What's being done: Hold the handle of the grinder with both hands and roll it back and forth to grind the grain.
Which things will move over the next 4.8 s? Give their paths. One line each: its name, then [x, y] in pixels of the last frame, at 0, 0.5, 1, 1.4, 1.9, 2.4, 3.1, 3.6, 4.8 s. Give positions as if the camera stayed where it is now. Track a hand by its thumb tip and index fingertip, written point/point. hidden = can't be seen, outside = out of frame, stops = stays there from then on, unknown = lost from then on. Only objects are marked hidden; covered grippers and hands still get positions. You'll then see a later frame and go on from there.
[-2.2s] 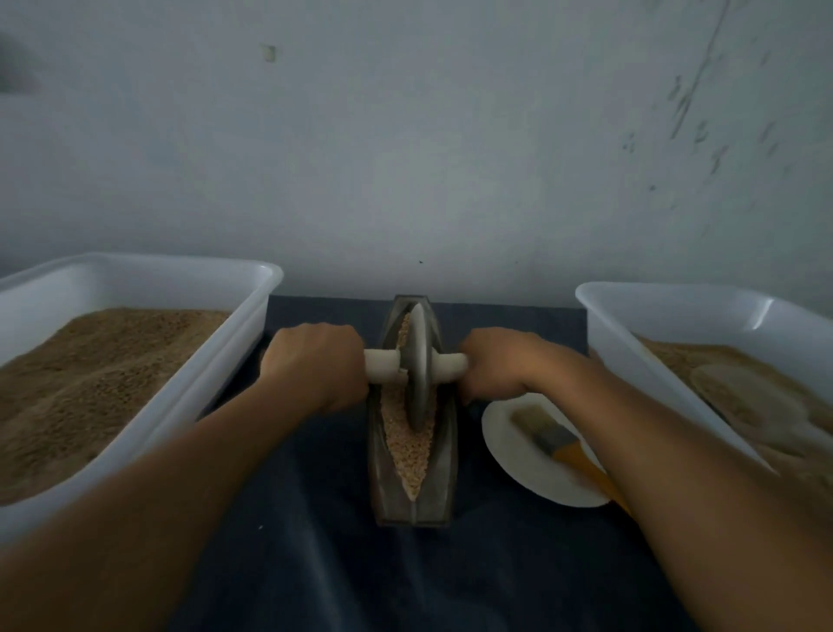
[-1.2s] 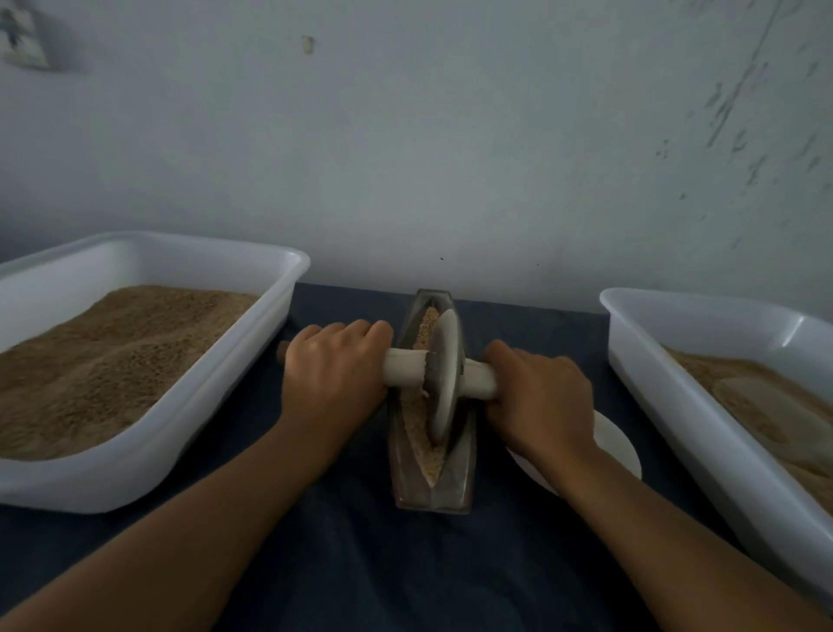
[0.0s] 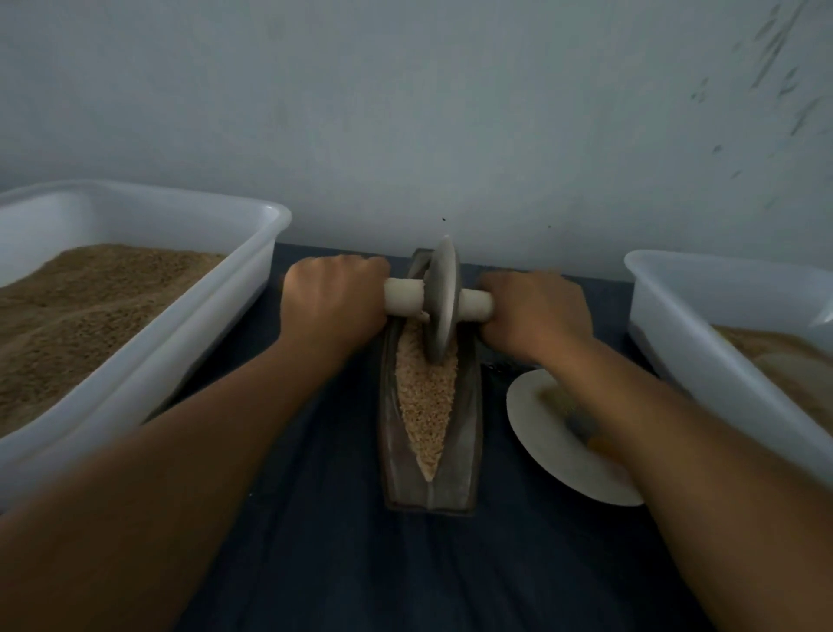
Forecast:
metal grinding wheel with wooden handle: [442, 300] [442, 332] [430, 355] [439, 360] [434, 355] [438, 316] [441, 293] [446, 317] [444, 322]
left hand: [378, 288]/[368, 293] [373, 319]/[360, 320] [351, 367]/[337, 356] [355, 361]/[348, 353] [365, 362]/[352, 349] [374, 318]/[367, 309] [382, 304]/[376, 288] [381, 309]/[373, 305] [375, 319]/[371, 306]
right hand: [478, 318]/[489, 310] [494, 347]/[500, 340] [493, 361]/[491, 337] [510, 370]/[505, 338] [499, 376]/[502, 347] [479, 335]/[489, 320] [474, 337]/[492, 323] [478, 336]/[482, 315] [485, 342]/[495, 328]

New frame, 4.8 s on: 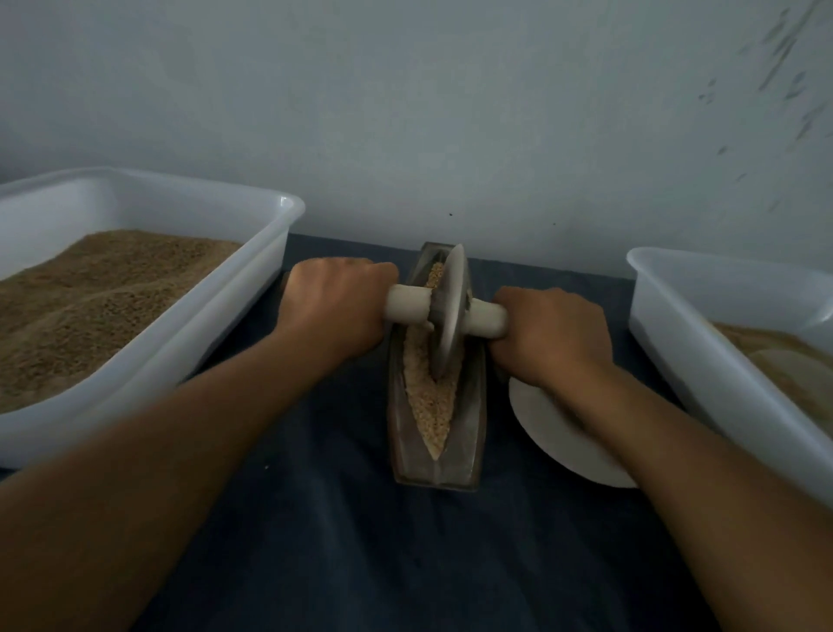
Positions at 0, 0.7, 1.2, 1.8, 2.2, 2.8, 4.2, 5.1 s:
metal grinding wheel with wooden handle: [450, 311] [445, 289] [450, 317] [442, 333] [447, 302] [445, 297] [454, 289] [454, 317]
left hand: [385, 307]/[381, 294] [392, 299]/[382, 286] [376, 315]/[370, 307] [373, 324]/[361, 320] [387, 300]/[380, 291] [390, 300]/[379, 293] [390, 295]/[386, 278] [373, 310]/[369, 305]
right hand: [489, 332]/[500, 319] [485, 319]/[501, 317] [502, 344]/[515, 334] [501, 346]/[511, 336] [485, 323]/[498, 314] [481, 318]/[493, 310] [485, 329]/[497, 318] [492, 334]/[502, 326]

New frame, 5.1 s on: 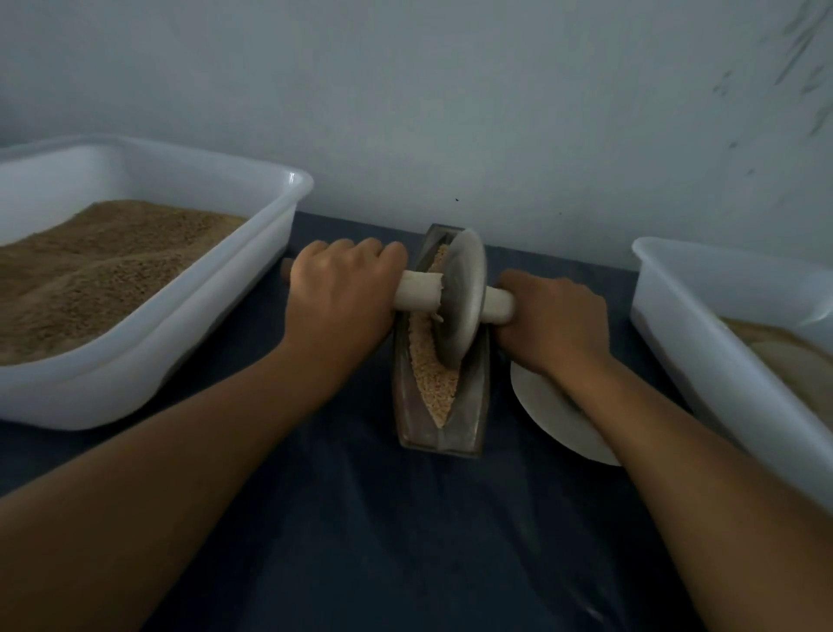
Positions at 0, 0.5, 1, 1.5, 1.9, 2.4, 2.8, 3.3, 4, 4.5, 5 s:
metal grinding wheel with wooden handle: [459, 297] [445, 306] [463, 287] [455, 273] [458, 282] [455, 307] [453, 312] [456, 291] [450, 264] [455, 270] [457, 297]
left hand: [380, 287]/[376, 281] [381, 295]/[366, 291] [397, 268]/[392, 260] [394, 278]/[384, 262] [395, 275]/[389, 263] [390, 293]/[381, 285] [379, 309]/[371, 291] [388, 284]/[378, 272] [390, 280]/[378, 261] [392, 274]/[383, 260] [389, 296]/[384, 275]
right hand: [496, 316]/[506, 309] [508, 322]/[521, 312] [492, 316]/[505, 310] [485, 322]/[508, 313] [484, 313]/[500, 308] [512, 329]/[523, 328] [506, 330]/[516, 321] [490, 311]/[494, 296] [490, 313]/[511, 303] [489, 291]/[497, 286] [505, 321]/[517, 316]

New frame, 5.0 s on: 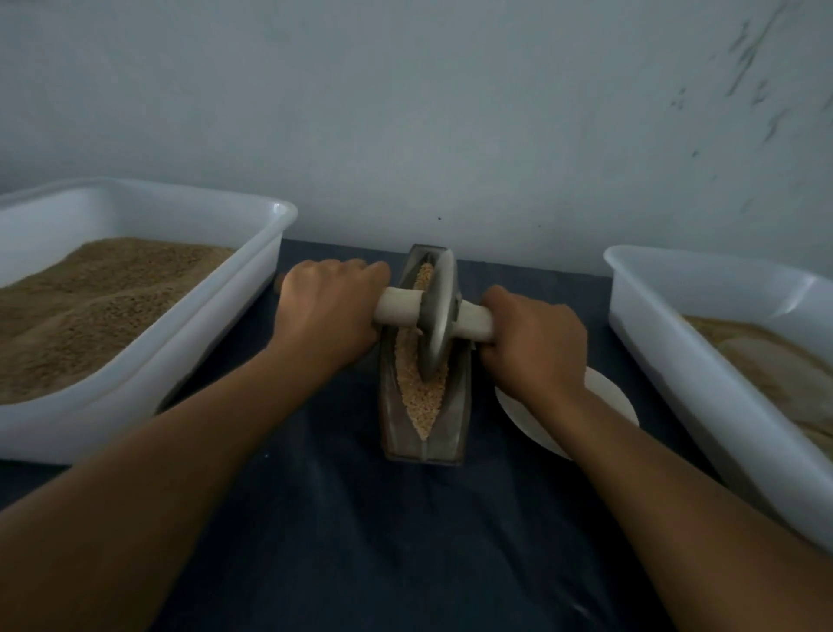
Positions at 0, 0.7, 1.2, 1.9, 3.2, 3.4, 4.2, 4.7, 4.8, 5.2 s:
metal grinding wheel with wooden handle: [439, 313] [437, 309] [434, 279] [438, 294] [437, 294] [436, 286] [438, 283] [436, 301] [436, 305] [441, 325]
left hand: [374, 316]/[368, 297] [365, 306]/[363, 297] [383, 282]/[380, 269] [367, 291]/[368, 284] [379, 288]/[369, 286] [385, 286]/[374, 274] [374, 300]/[365, 282] [369, 320]/[359, 298] [369, 323]/[358, 301] [367, 339]/[357, 316]
right hand: [486, 333]/[497, 328] [480, 322]/[489, 314] [469, 303]/[482, 295] [467, 312]/[479, 304] [469, 312]/[481, 299] [469, 306]/[482, 300] [473, 321]/[485, 310] [472, 335]/[491, 327] [470, 335]/[491, 327] [478, 344]/[489, 333]

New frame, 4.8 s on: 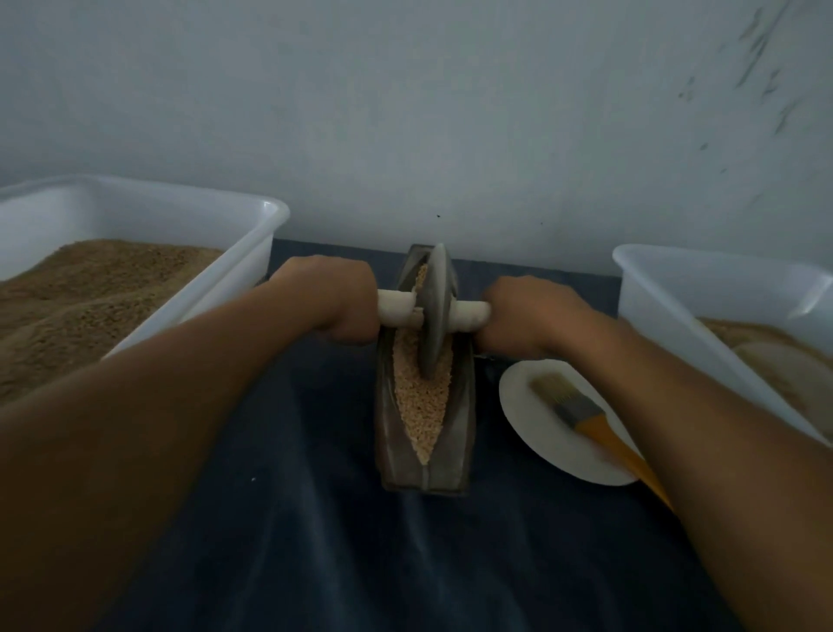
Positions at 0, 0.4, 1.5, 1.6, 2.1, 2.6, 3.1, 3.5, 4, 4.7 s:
metal grinding wheel with wooden handle: [436, 310] [442, 332] [440, 343] [441, 338] [439, 351] [440, 319] [440, 287] [440, 285] [438, 300] [443, 332]
left hand: [365, 330]/[354, 307] [363, 348]/[352, 324] [349, 338]/[344, 336] [347, 326]/[340, 327] [345, 349]/[338, 345] [368, 314]/[360, 308] [376, 286]/[374, 271] [375, 292]/[372, 272] [372, 311]/[364, 292] [366, 340]/[360, 319]
right hand: [472, 342]/[495, 333] [481, 352]/[493, 340] [491, 351]/[492, 326] [498, 346]/[495, 323] [495, 360]/[494, 340] [484, 335]/[495, 329] [471, 322]/[485, 311] [468, 329]/[491, 324] [472, 343]/[491, 332] [481, 352]/[492, 343]

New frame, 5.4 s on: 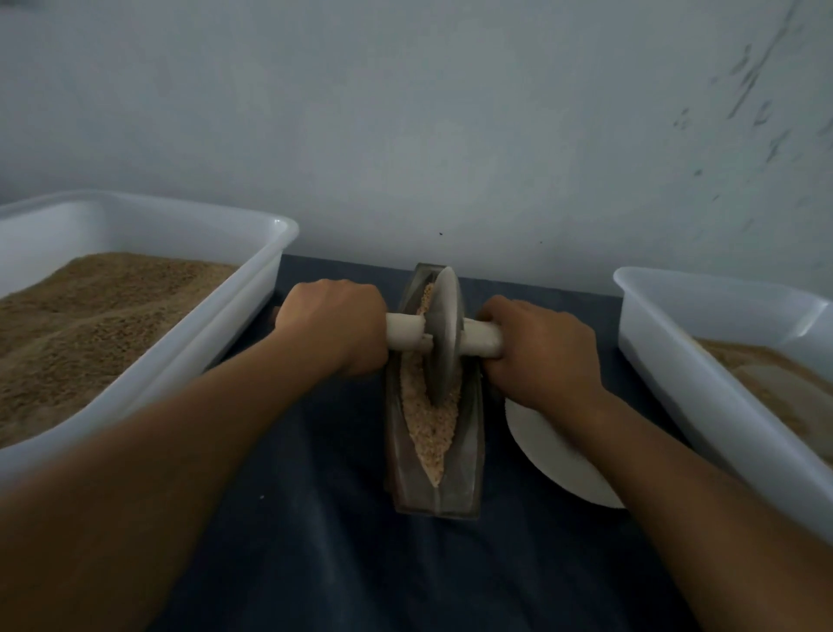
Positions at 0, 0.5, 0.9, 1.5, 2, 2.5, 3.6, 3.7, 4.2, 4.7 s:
metal grinding wheel with wooden handle: [444, 335] [445, 311] [445, 307] [444, 329] [445, 348] [419, 338] [444, 335] [443, 327] [446, 308] [440, 327]
left hand: [378, 349]/[369, 326] [368, 342]/[356, 325] [382, 310]/[378, 294] [382, 334]/[377, 318] [377, 345]/[372, 328] [355, 347]/[349, 336] [378, 348]/[374, 328] [379, 344]/[371, 325] [376, 337]/[365, 321] [383, 337]/[380, 317]
right hand: [480, 350]/[481, 326] [474, 339]/[493, 332] [476, 345]/[490, 343] [480, 359]/[497, 358] [487, 365]/[499, 355] [484, 348]/[465, 308] [482, 354]/[489, 329] [478, 344]/[484, 323] [484, 340]/[495, 338] [479, 348]/[490, 333]

